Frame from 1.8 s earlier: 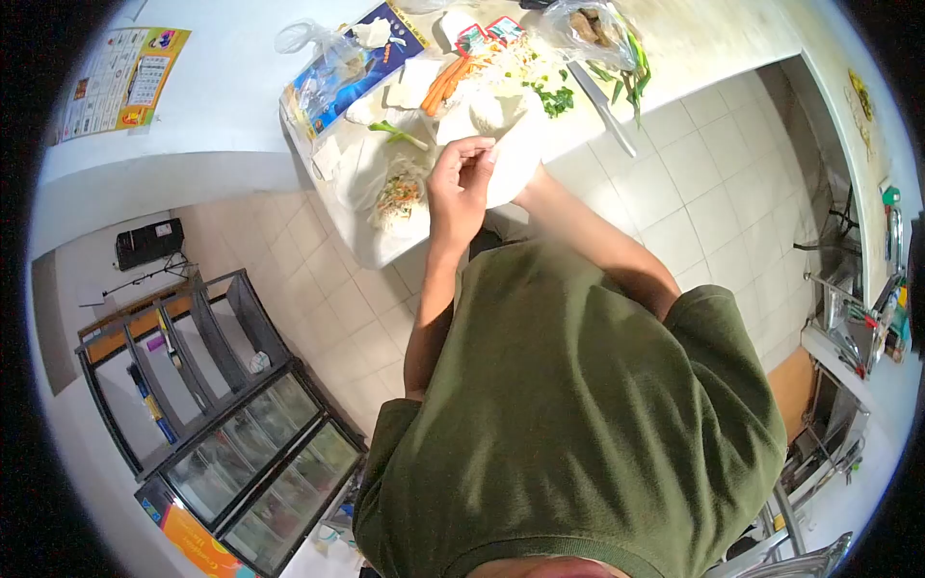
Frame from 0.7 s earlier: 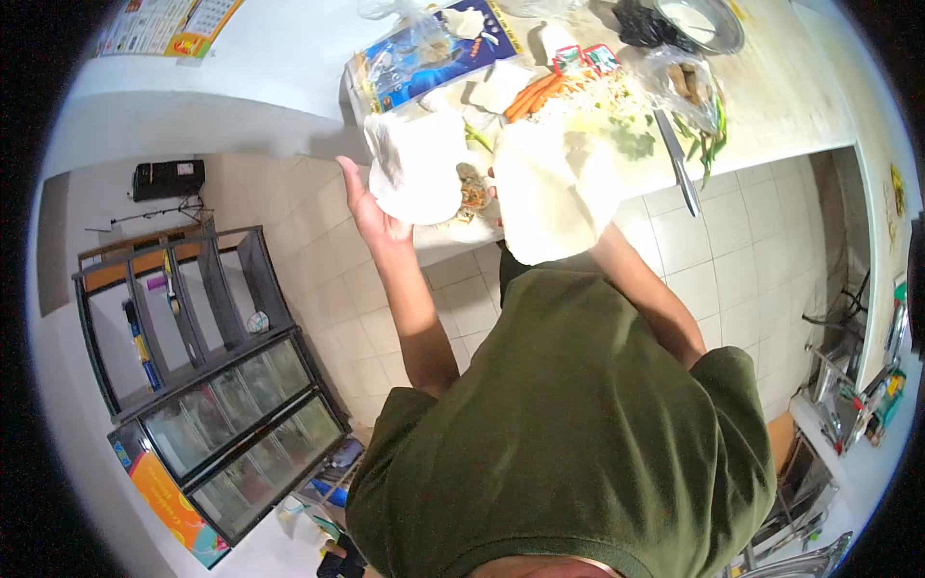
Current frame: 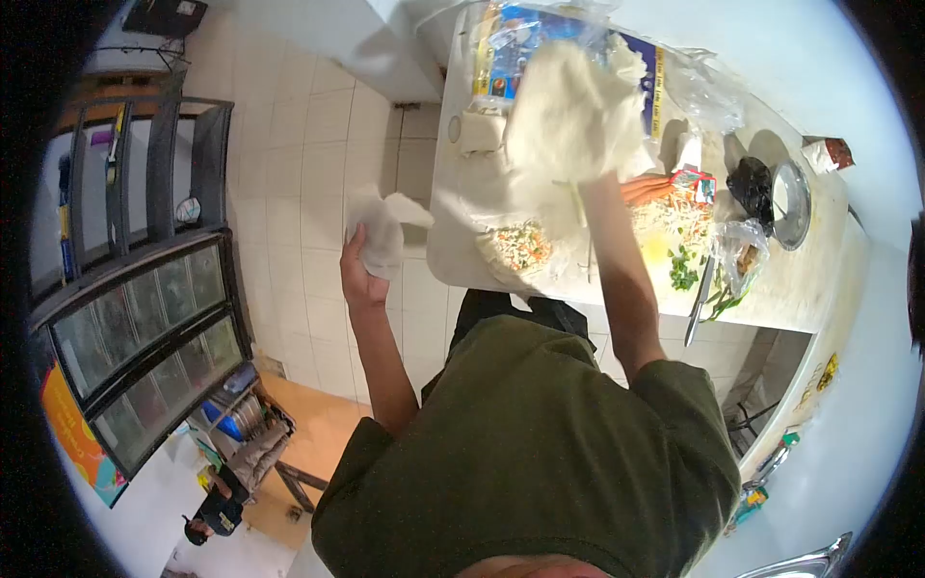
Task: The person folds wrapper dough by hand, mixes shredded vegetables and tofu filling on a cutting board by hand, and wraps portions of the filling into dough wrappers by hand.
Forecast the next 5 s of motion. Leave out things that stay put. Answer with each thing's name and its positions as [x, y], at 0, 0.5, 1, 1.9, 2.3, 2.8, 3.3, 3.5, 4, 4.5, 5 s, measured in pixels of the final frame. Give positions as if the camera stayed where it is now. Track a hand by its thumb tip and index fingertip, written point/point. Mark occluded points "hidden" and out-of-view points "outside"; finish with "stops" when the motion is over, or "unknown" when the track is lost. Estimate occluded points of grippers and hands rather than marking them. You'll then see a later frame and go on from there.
stack of round dough wrappers: [572, 113] [515, 64] stops
thin single dough wrapper: [383, 234] [428, 200] [529, 228] [600, 293] [598, 290] [599, 296] [598, 292] [593, 293] [590, 295] [519, 165] [503, 163]
folded square dough parcel: [481, 131] [481, 131] [481, 131] [485, 129] [500, 133] [489, 95] stops
left hand: [360, 226]/[367, 209] [407, 189]/[420, 176] [502, 200]/[520, 191] [498, 136]/[459, 122] [499, 133]/[490, 124] [493, 93]/[481, 89] [486, 108]/[469, 96] [487, 155]/[471, 146] [456, 153]/[449, 155] [465, 200]/[460, 176] [473, 147]/[464, 136]
right hand: [605, 82]/[564, 60] [588, 201]/[558, 201] [572, 220]/[555, 210] [617, 291]/[614, 279] [617, 285]/[613, 277] [616, 290]/[613, 278] [618, 286]/[609, 279] [616, 285]/[607, 277] [601, 281]/[599, 270] [534, 161]/[531, 165] [521, 153]/[523, 150]

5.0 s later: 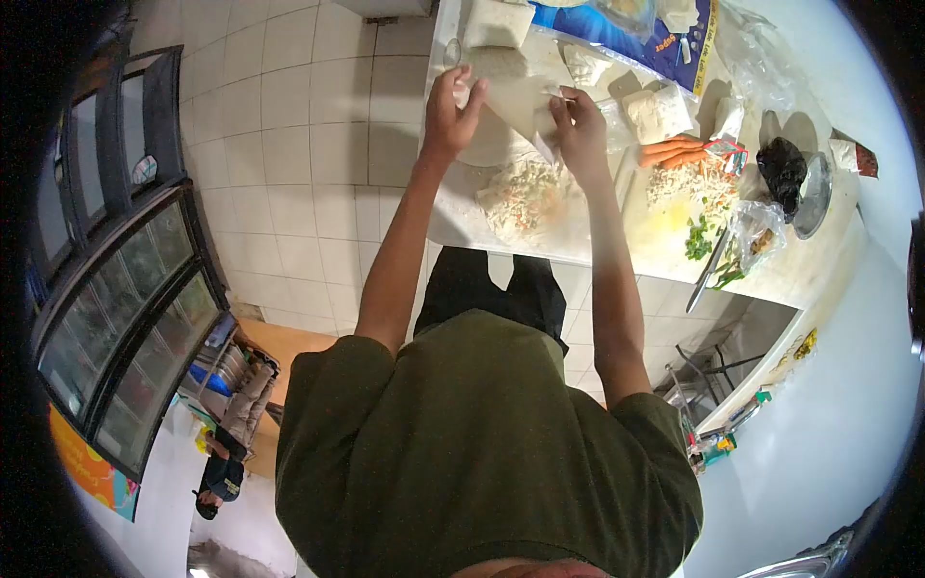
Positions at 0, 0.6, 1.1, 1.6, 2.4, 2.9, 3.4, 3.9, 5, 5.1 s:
shredded vegetable and tofu filling: [528, 195] [528, 195] [528, 195] [528, 192] [524, 204] [535, 203] [502, 107] [491, 107] [505, 119] [505, 119]
left hand: [483, 84]/[469, 68] [481, 97]/[484, 82] [479, 119]/[463, 95] [487, 210]/[488, 200] stops
right hand: [552, 101]/[551, 94] [563, 96]/[561, 84] [588, 144]/[597, 132] [522, 216]/[519, 185] [541, 214]/[529, 198] [559, 199]/[551, 190] [496, 110]/[485, 101] [496, 136]/[494, 102] [523, 233]/[508, 205] [517, 230]/[497, 208]

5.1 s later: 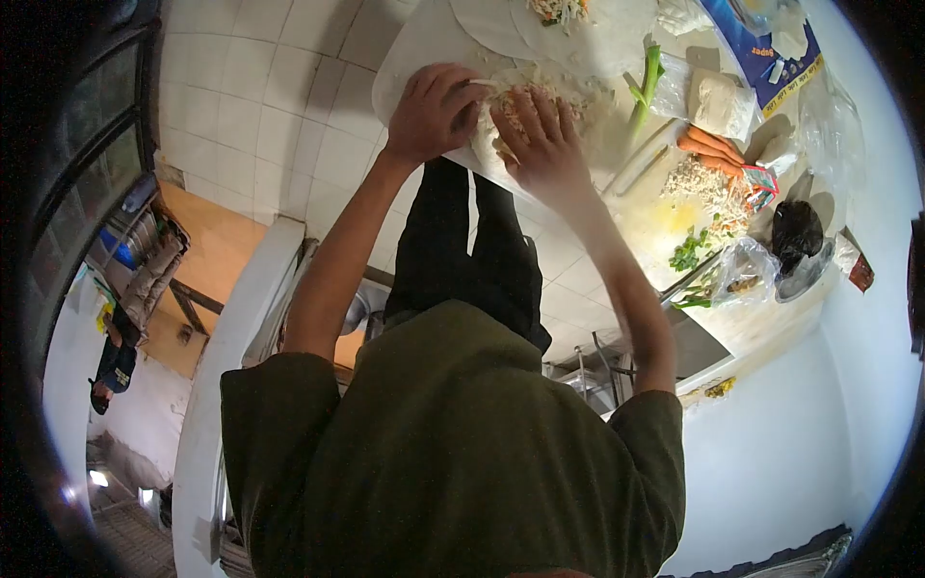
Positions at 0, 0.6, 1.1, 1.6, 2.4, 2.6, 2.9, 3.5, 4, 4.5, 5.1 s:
shredded vegetable and tofu filling: [558, 9] [558, 9] [558, 9] [558, 9] outside outside outside [563, 6] stops
right hand: [505, 148]/[495, 109] [542, 156]/[511, 133] [543, 153]/[510, 130] [569, 156]/[548, 132] outside [547, 7]/outside [556, 38]/[559, 8] [500, 124]/[519, 90] [541, 135]/[541, 113] [548, 155]/[536, 122] [575, 141]/[566, 119]

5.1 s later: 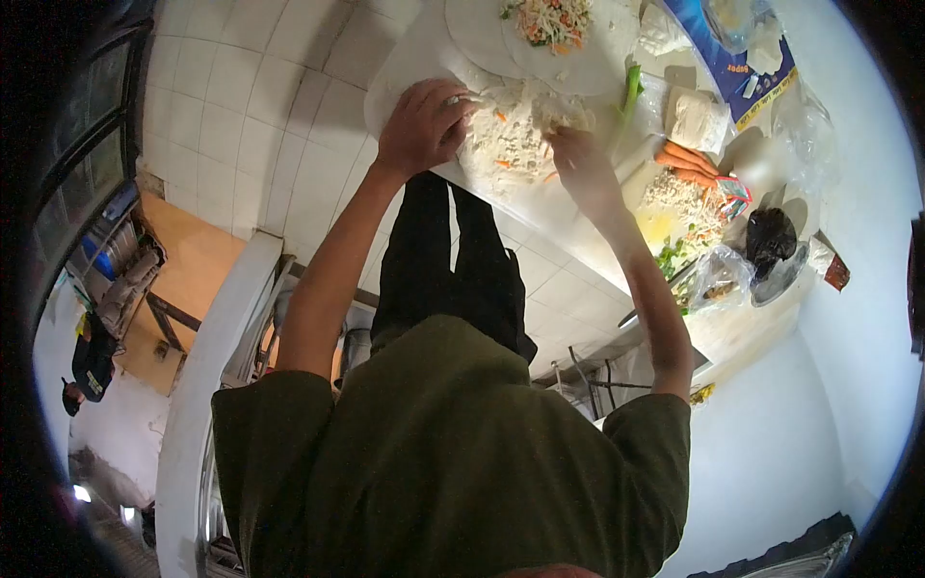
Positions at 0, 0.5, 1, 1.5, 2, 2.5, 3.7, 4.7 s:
shredded vegetable and tofu filling: [552, 22] [552, 10] outside [545, 20] [557, 44] [557, 44] [557, 44] [536, 18]
right hand: [558, 156]/[551, 135] [563, 30]/[591, 5] [516, 6]/outside [540, 38]/[548, 17] [509, 165]/[517, 123] [530, 154]/[543, 124] [510, 175]/[499, 145] [541, 16]/outside

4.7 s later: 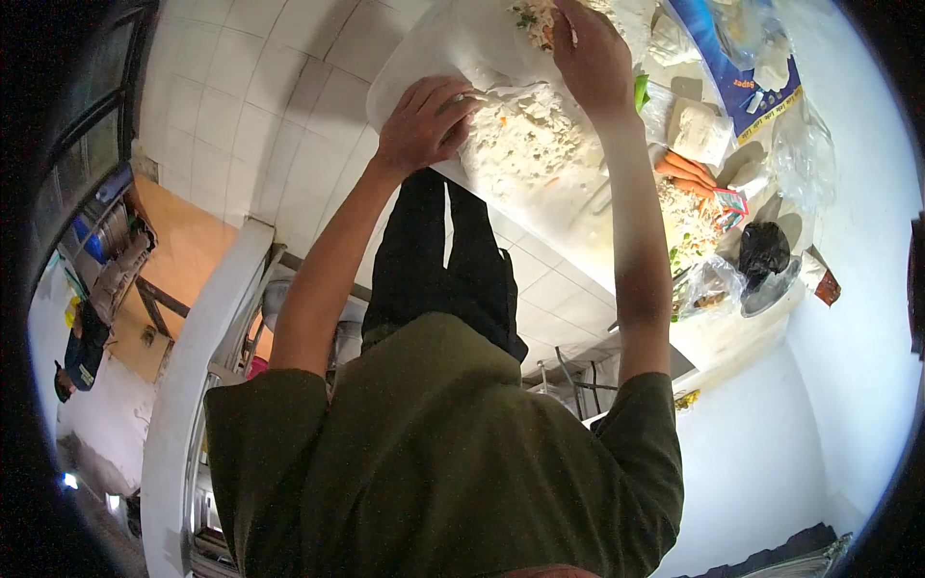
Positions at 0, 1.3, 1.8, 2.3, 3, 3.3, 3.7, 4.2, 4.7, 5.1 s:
shredded vegetable and tofu filling: [549, 20] [567, 47] [567, 47] [567, 47] [562, 44] [569, 30] stops
left hand: [467, 118]/[473, 104] [465, 118]/[474, 102] [466, 116]/[474, 101] [468, 117]/[475, 101] [468, 119]/[476, 99] [469, 116]/[476, 99] [468, 117]/[473, 102] [467, 117]/[471, 100] [466, 117]/[475, 94] [505, 145]/[492, 105]
right hand: [556, 20]/outside [583, 150]/[587, 139] [579, 107]/[581, 87] [573, 171]/[566, 144] [591, 41]/[601, 25] [530, 181]/[517, 151] [559, 184]/[549, 153] [575, 105]/[579, 93] [589, 118]/[609, 96] [568, 161]/[594, 145]

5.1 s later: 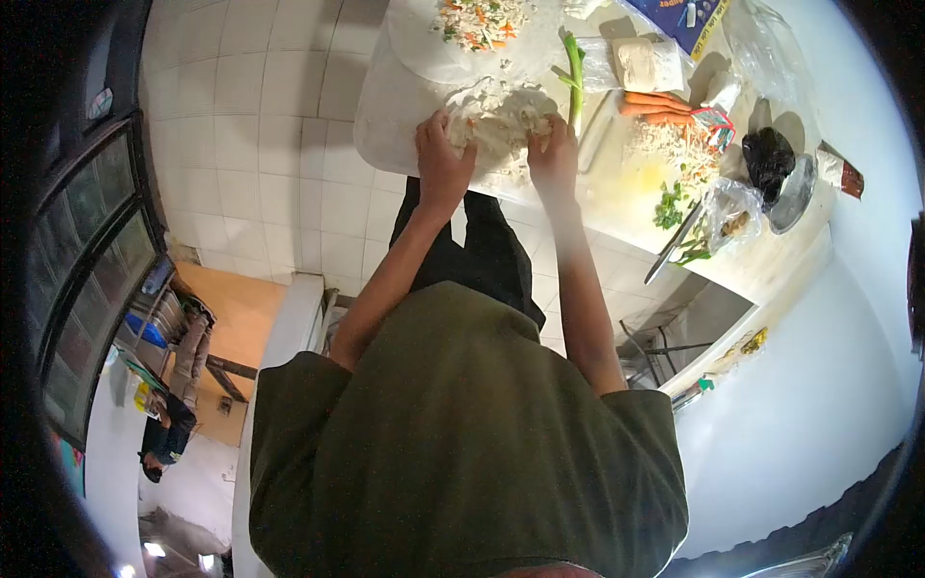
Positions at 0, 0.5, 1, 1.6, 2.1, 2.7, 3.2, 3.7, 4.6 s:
torn dough wrapper: [499, 123] [525, 134] [533, 139] [543, 156] [538, 137] [534, 137] [574, 204] [600, 202] [543, 136]
left hand: [473, 140]/[449, 112] [509, 146]/[516, 122] [510, 182]/[544, 137] [535, 155]/[574, 129] [545, 153]/[553, 131] [555, 149]/[552, 121] [553, 193]/[569, 159] [556, 174]/[575, 162] [445, 122]/[459, 101]
right hand: [535, 135]/[551, 113] [554, 170]/[559, 152] [517, 187]/[548, 161] [534, 195]/[567, 163] [552, 172]/[569, 158] [563, 140]/[546, 120] [593, 200]/[580, 188] [617, 202]/[610, 201] [503, 135]/[554, 128]

